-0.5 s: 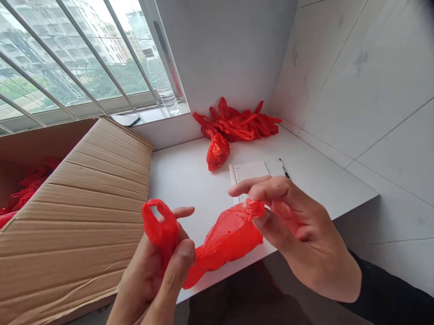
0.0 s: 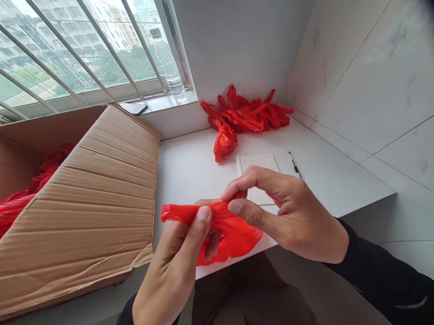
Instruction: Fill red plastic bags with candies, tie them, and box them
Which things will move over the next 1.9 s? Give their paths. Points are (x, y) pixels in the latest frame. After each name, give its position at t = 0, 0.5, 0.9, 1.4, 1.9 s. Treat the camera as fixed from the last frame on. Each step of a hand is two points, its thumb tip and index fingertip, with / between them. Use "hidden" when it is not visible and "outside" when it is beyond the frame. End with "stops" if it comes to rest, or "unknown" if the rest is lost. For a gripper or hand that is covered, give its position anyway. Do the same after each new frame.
left hand: (210, 210)/(222, 225) (209, 224)/(216, 216) (202, 226)/(218, 201) (185, 250)/(192, 226) (217, 232)/(220, 208)
right hand: (230, 213)/(223, 205) (219, 198)/(206, 199) (215, 219)/(209, 216) (246, 196)/(248, 200) (232, 215)/(228, 212)

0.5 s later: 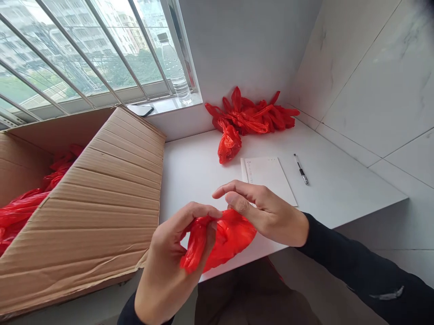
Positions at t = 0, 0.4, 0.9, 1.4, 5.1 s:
left hand: (215, 225)/(222, 219) (208, 227)/(224, 203) (189, 251)/(197, 227) (221, 233)/(225, 210) unknown
right hand: (225, 200)/(212, 201) (221, 221)/(215, 218) (251, 198)/(253, 202) (237, 217)/(233, 214) (274, 178)/(274, 176)

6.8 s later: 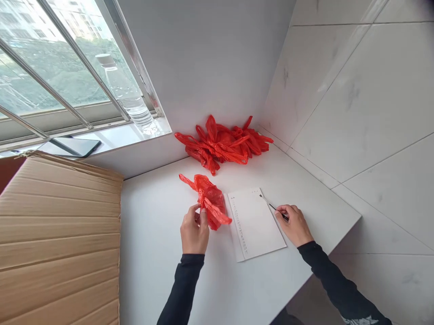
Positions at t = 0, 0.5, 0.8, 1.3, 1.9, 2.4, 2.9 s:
red plastic bag of candies: (211, 201) (205, 275) (206, 281) (203, 294) (196, 291) (193, 295) (190, 303)
black and clear pen: (275, 208) (280, 216) stops
left hand: (205, 209)/(202, 208) (192, 279)/(191, 267) (198, 283)/(202, 275) (182, 300)/(186, 295) (166, 302)/(165, 287) (149, 316)/(159, 307) (167, 321)/(156, 307)
right hand: (277, 212)/(277, 211) (224, 250)/(211, 237) (217, 256)/(208, 254) (237, 252)/(233, 254) (242, 248)/(241, 250) (254, 250)/(254, 245) (218, 305)/(207, 315)

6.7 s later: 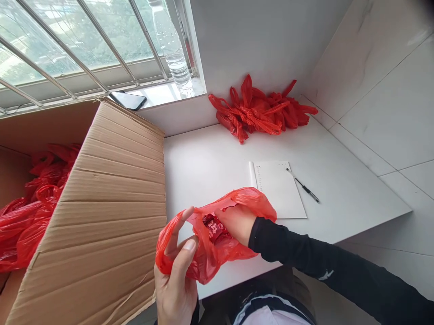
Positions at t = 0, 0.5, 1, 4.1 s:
red plastic bag of candies: (217, 235) (217, 233) (219, 235) (220, 243)
left hand: (192, 237)/(185, 215) (193, 238)/(183, 212) (193, 240)/(186, 212) (198, 246)/(187, 217)

